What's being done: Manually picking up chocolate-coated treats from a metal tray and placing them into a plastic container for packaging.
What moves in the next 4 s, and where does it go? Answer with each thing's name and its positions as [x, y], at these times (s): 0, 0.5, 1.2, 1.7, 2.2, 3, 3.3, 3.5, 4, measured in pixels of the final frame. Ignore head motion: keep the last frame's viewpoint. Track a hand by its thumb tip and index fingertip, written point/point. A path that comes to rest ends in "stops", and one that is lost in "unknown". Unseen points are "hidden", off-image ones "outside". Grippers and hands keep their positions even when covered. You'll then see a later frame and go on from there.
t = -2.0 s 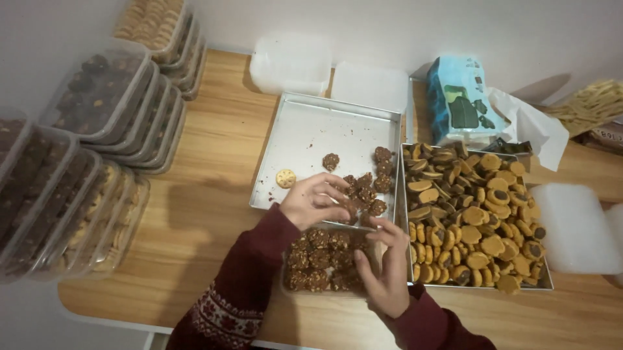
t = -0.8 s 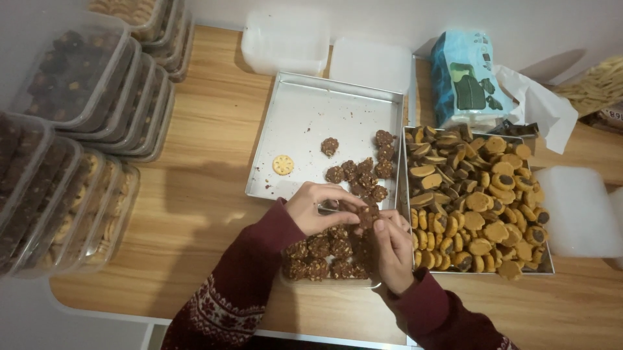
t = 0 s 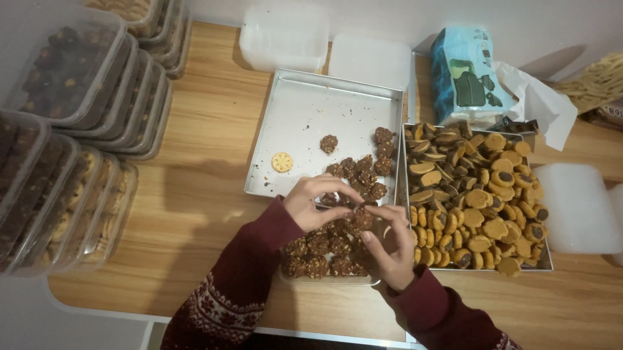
chocolate nut ball: [362, 219] [366, 215] [368, 215] [367, 215] [360, 215] [339, 254] [340, 266] stops
left hand: [351, 216]/[359, 202] [351, 222]/[364, 210] [357, 219]/[366, 209] [357, 223]/[363, 210] [352, 222]/[361, 205] [338, 214]/[349, 192] [337, 213]/[348, 187] [338, 214]/[349, 184] [336, 210]/[346, 182]
right hand: [365, 232]/[368, 210] [360, 226]/[380, 210] [359, 225]/[385, 212] [358, 226]/[384, 212] [356, 225]/[370, 206] [337, 271]/[342, 243] [342, 279]/[349, 260] [342, 278]/[348, 259] [360, 266]/[350, 256]

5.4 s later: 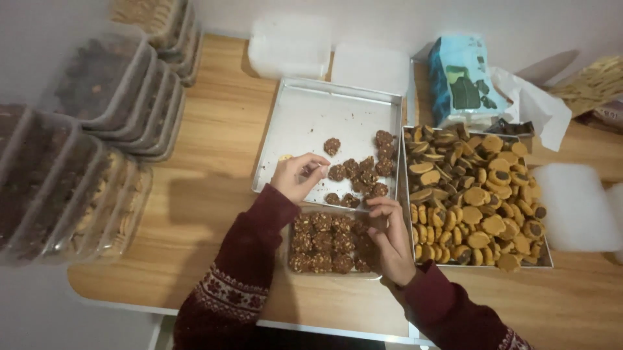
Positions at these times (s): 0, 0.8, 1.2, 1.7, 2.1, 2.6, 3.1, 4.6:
chocolate nut ball: [360, 185] [360, 185] [360, 185] [360, 185] [360, 185] [360, 185] [360, 185] [368, 213]
left hand: [327, 169]/[329, 165] [309, 160]/[317, 150] [313, 164]/[320, 155] [318, 169]/[323, 160] [332, 184]/[342, 159] [328, 182]/[333, 170] [355, 193]/[358, 189] [358, 216]/[359, 210]
right hand: [372, 226]/[372, 218] [375, 229]/[370, 216] [373, 227]/[368, 215] [382, 219]/[379, 206] [386, 217]/[385, 203] [399, 213]/[396, 207] [406, 250]/[399, 237] [368, 227]/[384, 203]

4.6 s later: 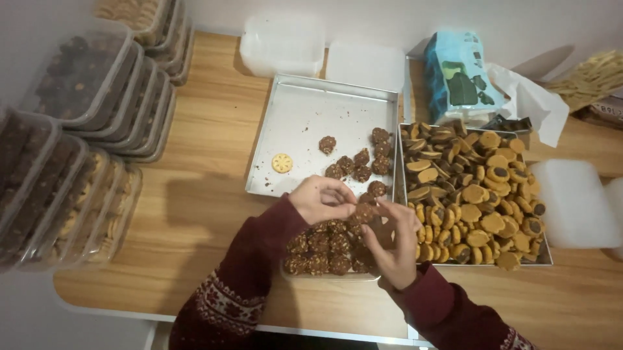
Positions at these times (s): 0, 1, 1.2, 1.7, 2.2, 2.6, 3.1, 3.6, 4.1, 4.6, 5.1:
chocolate nut ball: [364, 212] [366, 207] [366, 208] [364, 209] [360, 215] [364, 218] [361, 227] [358, 223] stops
left hand: [353, 214]/[354, 208] [357, 213]/[365, 193] [357, 212]/[366, 194] [357, 216]/[365, 185] [357, 216]/[365, 188] [357, 214]/[367, 189] [344, 189]/[349, 170] [346, 190]/[351, 172] [337, 177]/[342, 161] [327, 175]/[332, 163] [334, 183]/[336, 178]
right hand: [364, 226]/[379, 201] [375, 220]/[383, 201] [372, 220]/[379, 200] [367, 223]/[377, 203] [354, 227]/[369, 201] [358, 228]/[374, 208] [357, 238]/[370, 221] [358, 235]/[366, 217] [360, 234]/[367, 218] [361, 230]/[371, 216] [363, 229]/[369, 213]

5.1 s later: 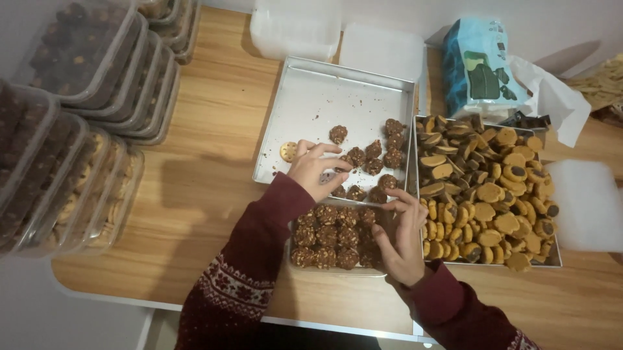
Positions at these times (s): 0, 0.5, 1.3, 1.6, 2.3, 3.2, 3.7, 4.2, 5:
chocolate nut ball: [345, 162] [345, 171] [346, 172] [356, 183] [372, 210] [369, 206] [376, 215] [374, 208] [373, 208]
left hand: [346, 175]/[347, 171] [346, 181]/[344, 178] [341, 180]/[345, 140] [350, 192]/[365, 151] [372, 223]/[391, 182] [370, 197]/[377, 183] [372, 228]/[386, 207] [372, 219]/[384, 193] [373, 223]/[383, 193]
right hand: [374, 225]/[382, 209] [375, 224]/[382, 210] [373, 223]/[381, 196] [376, 223]/[391, 190] [379, 217]/[383, 198] [360, 232]/[361, 216] [389, 217]/[394, 209] [381, 219]/[388, 202] [388, 220]/[391, 206]

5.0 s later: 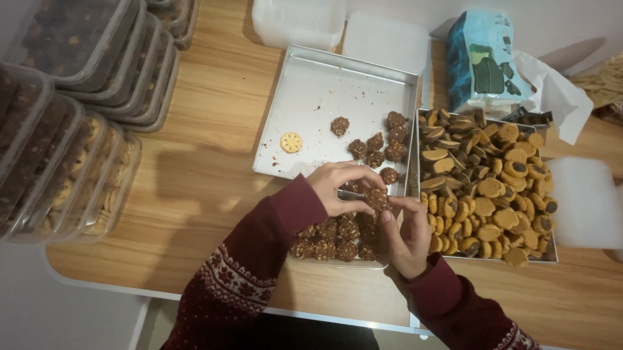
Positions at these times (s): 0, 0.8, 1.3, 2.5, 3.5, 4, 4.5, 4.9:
left hand: [374, 215]/[384, 185] [373, 216]/[384, 186] [376, 215]/[386, 184] [375, 224]/[380, 189] [373, 224]/[376, 189] [374, 216]/[383, 190] [376, 213]/[381, 197] [376, 215]/[381, 199]
right hand: [389, 213]/[392, 199] [388, 213]/[392, 199] [389, 211]/[392, 198] [381, 215]/[392, 202] [380, 214]/[389, 202] [376, 214]/[389, 194] [395, 208]/[383, 198] [399, 209]/[382, 207]

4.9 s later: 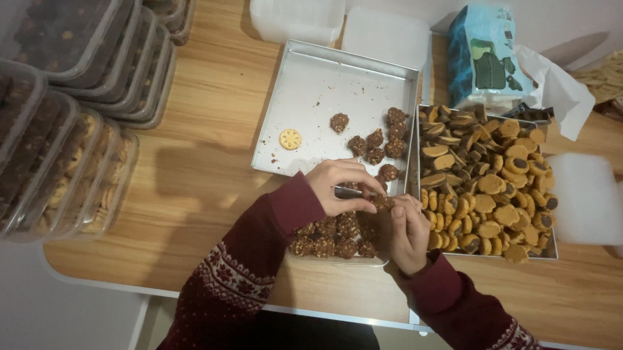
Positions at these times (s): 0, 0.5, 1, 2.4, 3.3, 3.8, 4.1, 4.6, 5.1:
chocolate nut ball: [383, 203] [378, 208] [374, 209] [369, 230] stops
left hand: [376, 213]/[381, 196] [370, 206]/[378, 199] [368, 197]/[382, 190] [367, 192]/[378, 187] [368, 191]/[377, 186] [368, 191]/[378, 186] [367, 189]/[377, 183] [339, 150]/[346, 144] [338, 176]/[343, 171]
right hand: [399, 207]/[382, 205] [380, 213]/[384, 192] [365, 218]/[378, 196] [360, 240]/[371, 221] [366, 239]/[367, 223] [361, 236]/[366, 221] [379, 250]/[372, 218] [389, 245]/[385, 220] [393, 234]/[399, 229]

